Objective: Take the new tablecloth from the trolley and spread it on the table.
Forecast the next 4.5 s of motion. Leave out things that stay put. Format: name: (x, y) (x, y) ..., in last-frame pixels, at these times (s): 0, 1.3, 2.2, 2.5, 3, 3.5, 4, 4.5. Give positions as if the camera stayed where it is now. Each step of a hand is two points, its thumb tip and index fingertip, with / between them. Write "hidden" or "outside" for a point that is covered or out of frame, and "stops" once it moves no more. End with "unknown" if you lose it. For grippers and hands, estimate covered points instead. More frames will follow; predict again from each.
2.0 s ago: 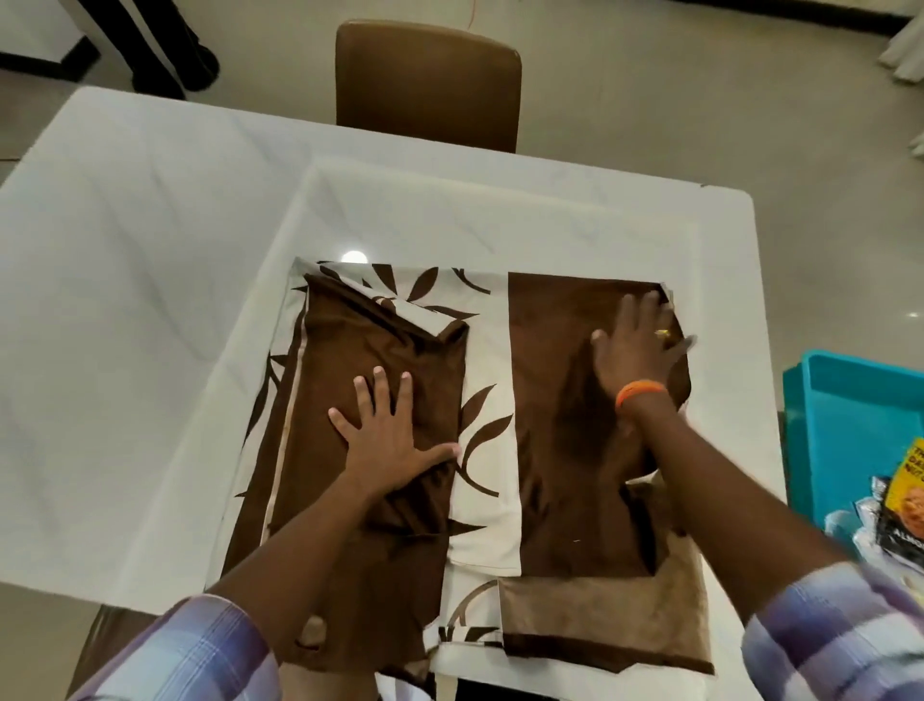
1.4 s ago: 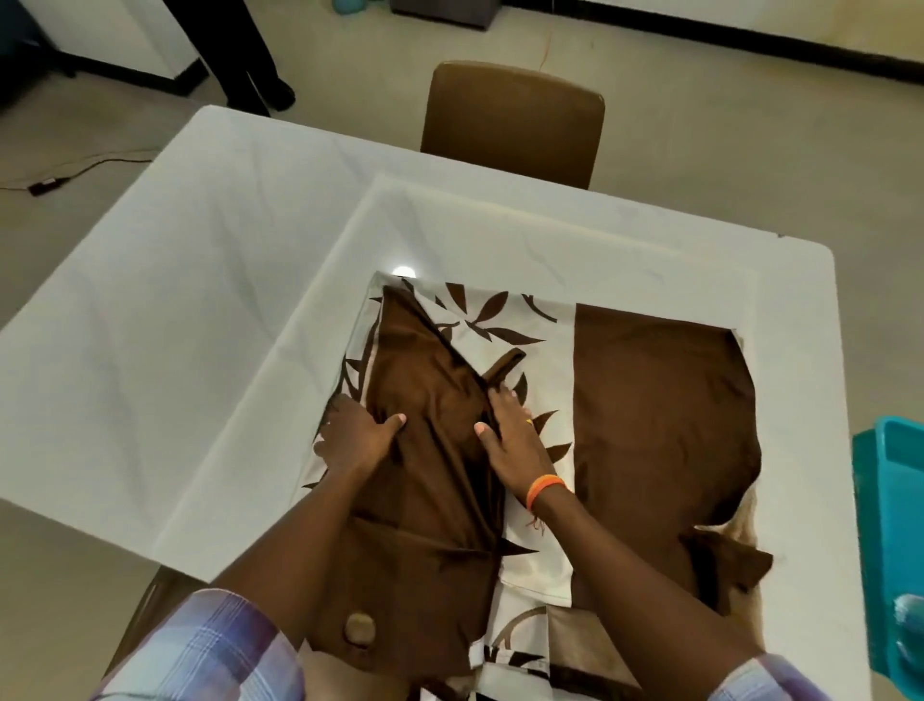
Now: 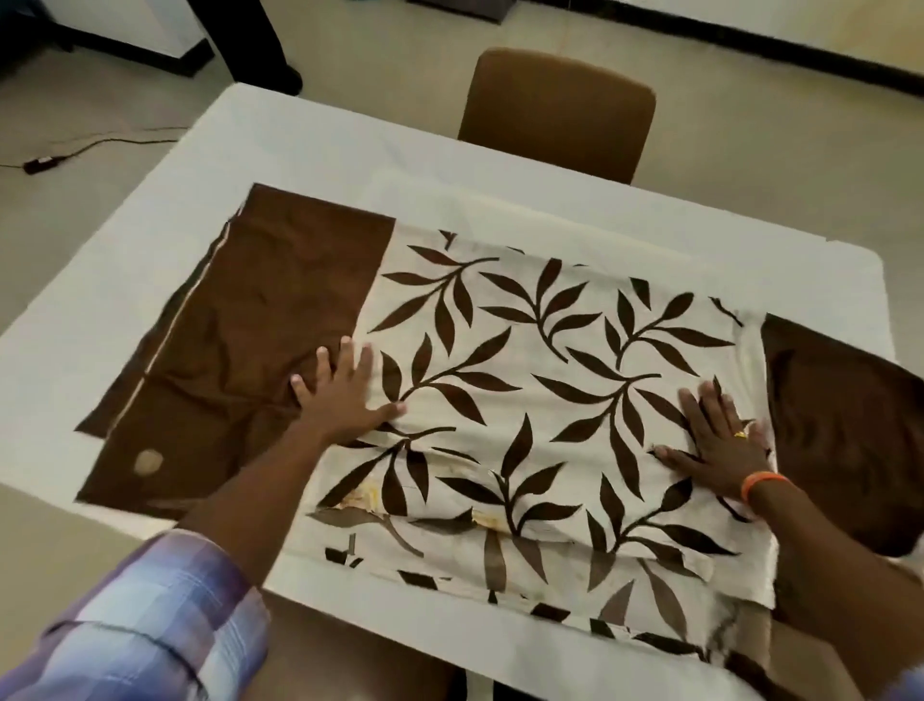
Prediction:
brown and white leaf-patterned tablecloth: (513, 419) (540, 431) (555, 439) (556, 443) (545, 442) (539, 440) stops
left hand: (408, 403)/(369, 344) (495, 472)/(487, 442) (474, 394)/(471, 380) (488, 403)/(484, 391) (470, 520)/(475, 496) (517, 587)/(533, 546) (511, 536)/(532, 516) (495, 596)/(507, 569)
right hand: (658, 447)/(685, 390) (684, 521)/(684, 507) (860, 504)/(847, 492) (876, 498)/(844, 481) (832, 587)/(821, 562) (691, 608)/(692, 569) (719, 594)/(706, 579) (671, 637)/(669, 610)

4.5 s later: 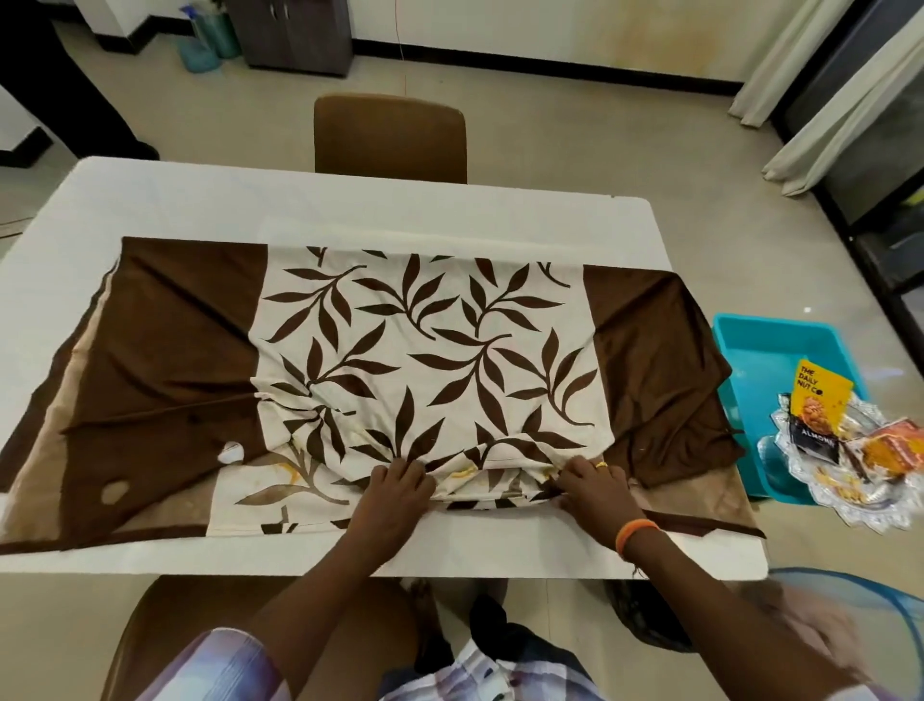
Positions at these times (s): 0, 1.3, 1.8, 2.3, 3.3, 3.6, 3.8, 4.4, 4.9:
brown and white leaf-patterned tablecloth: (423, 383) (417, 373) (422, 361) (422, 356) (427, 379) (407, 379) (404, 374) (438, 335) (458, 330)
left hand: (418, 515)/(423, 491) (479, 490)/(480, 442) (335, 476)/(334, 434) (451, 423)/(375, 390) (415, 439)/(361, 392) (335, 370)/(302, 343) (368, 401)/(344, 335) (349, 384)/(365, 302) (480, 375)/(419, 329)
right hand: (555, 497)/(553, 481) (458, 336)/(487, 348) unknown

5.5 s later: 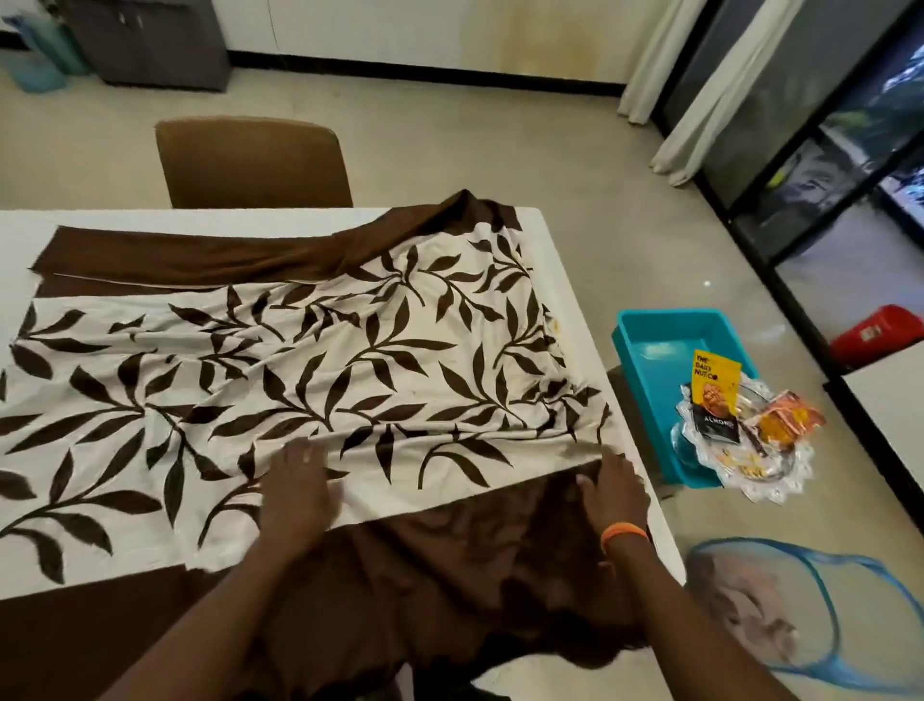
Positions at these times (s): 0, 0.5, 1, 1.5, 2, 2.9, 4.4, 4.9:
brown and white leaf-patterned tablecloth: (325, 412) (298, 435) (327, 471) (365, 497) (350, 470) (315, 434) (321, 406) (320, 405)
left hand: (339, 483)/(321, 443) (381, 584)/(367, 531) (532, 515)/(529, 541) (577, 509)/(589, 515) (333, 608)/(336, 577) (245, 684)/outside (206, 510)/(183, 471) (217, 572)/(95, 573)
right hand: (584, 477)/(603, 453) (602, 551)/(629, 530) (500, 560)/(498, 529) (527, 566)/(526, 521) (528, 422)/(524, 437) (346, 483)/(338, 437) (542, 455)/(553, 438) (493, 419)/(515, 386)

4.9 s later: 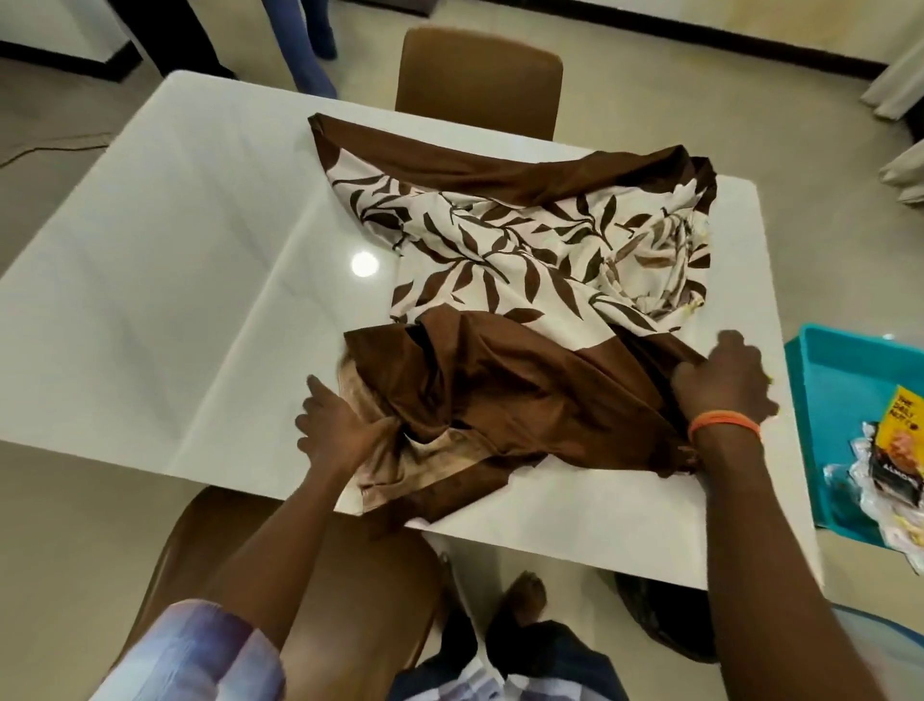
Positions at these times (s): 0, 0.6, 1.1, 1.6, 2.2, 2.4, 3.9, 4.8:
brown and white leaf-patterned tablecloth: (520, 311) (553, 261) (565, 277) (588, 259) (626, 281) (649, 277) (634, 264) (597, 268)
left hand: (396, 421)/(315, 388) (420, 336)/(384, 313) (499, 346)/(505, 341) (582, 271)/(601, 256) (593, 241)/(602, 217) (596, 244)/(612, 231) (549, 248)/(558, 257) (440, 213)/(434, 225)
right hand: (684, 373)/(715, 349) (457, 280)/(447, 278) (628, 352)/(615, 355) (605, 288)/(590, 252) (757, 262)/(735, 212) (811, 227)/(788, 198) (777, 129)/(773, 137) (783, 198)/(719, 193)

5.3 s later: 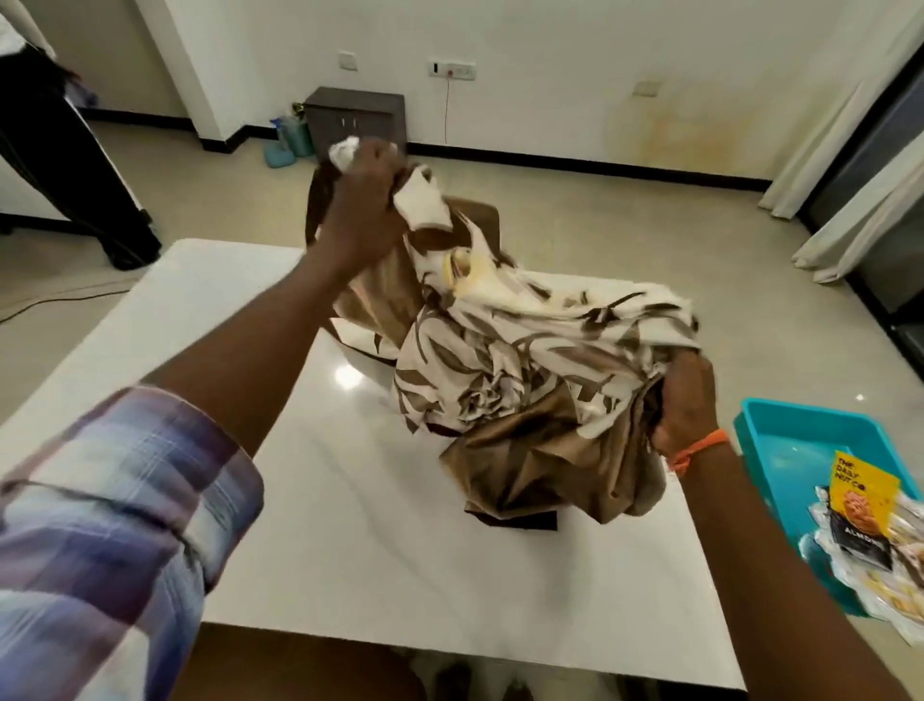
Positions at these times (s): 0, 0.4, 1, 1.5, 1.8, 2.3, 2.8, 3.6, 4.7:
brown and white leaf-patterned tablecloth: (513, 361) (453, 470) (293, 649) outside outside outside outside (33, 339) (3, 310)
left hand: (415, 187)/(401, 186) (300, 401)/(310, 394) (5, 625)/(36, 597) outside outside outside (14, 356)/(44, 351) (152, 323)/(164, 323) (146, 297)/(196, 282)
right hand: (660, 325)/(635, 321) (454, 494)/(455, 493) (278, 665)/(313, 635) outside outside/(37, 678) outside/(31, 533) (20, 506)/(47, 520) (99, 432)/(108, 422) outside

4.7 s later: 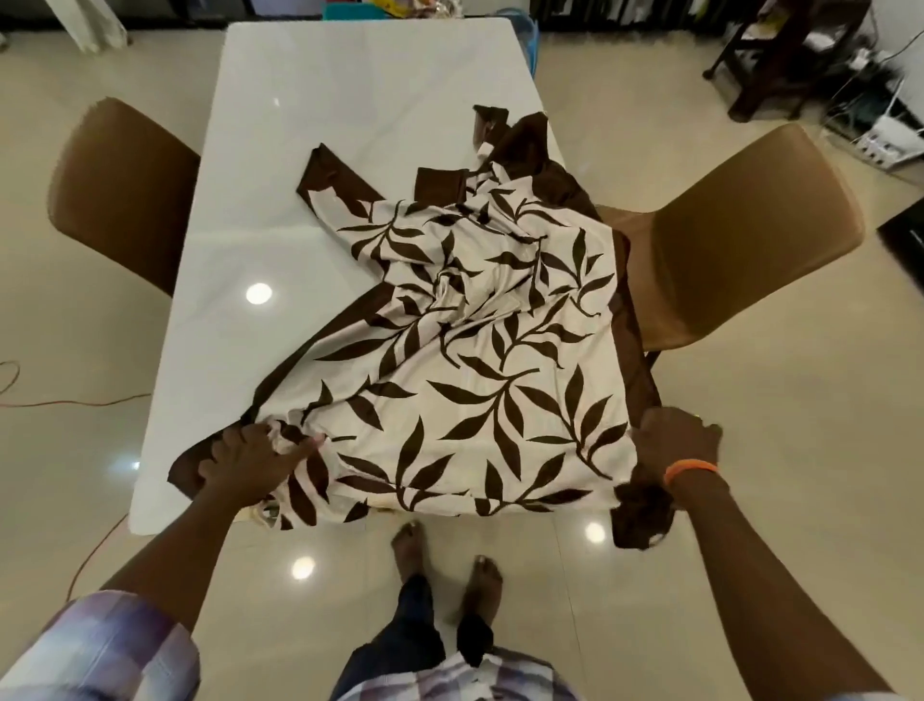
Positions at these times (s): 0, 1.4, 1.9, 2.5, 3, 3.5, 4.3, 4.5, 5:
brown and white leaf-patterned tablecloth: (469, 354) (363, 369) (371, 361) (406, 380) (466, 324) (481, 263) stops
left hand: (318, 438)/(258, 431) (65, 485)/(45, 509) (272, 457)/(267, 406) (505, 415)/(490, 394) (630, 296)/(609, 288) (676, 191)/(676, 199) (643, 75)/(642, 76) (618, 51)/(613, 54) (543, 48)/(544, 68)
right hand: (629, 432)/(644, 430) (231, 479)/(282, 407) (303, 434)/(310, 425) (557, 416)/(565, 398) (716, 316)/(715, 318) (762, 160)/(765, 162) (685, 36)/(689, 35) (638, 11)/(646, 9) (534, 18)/(538, 21)

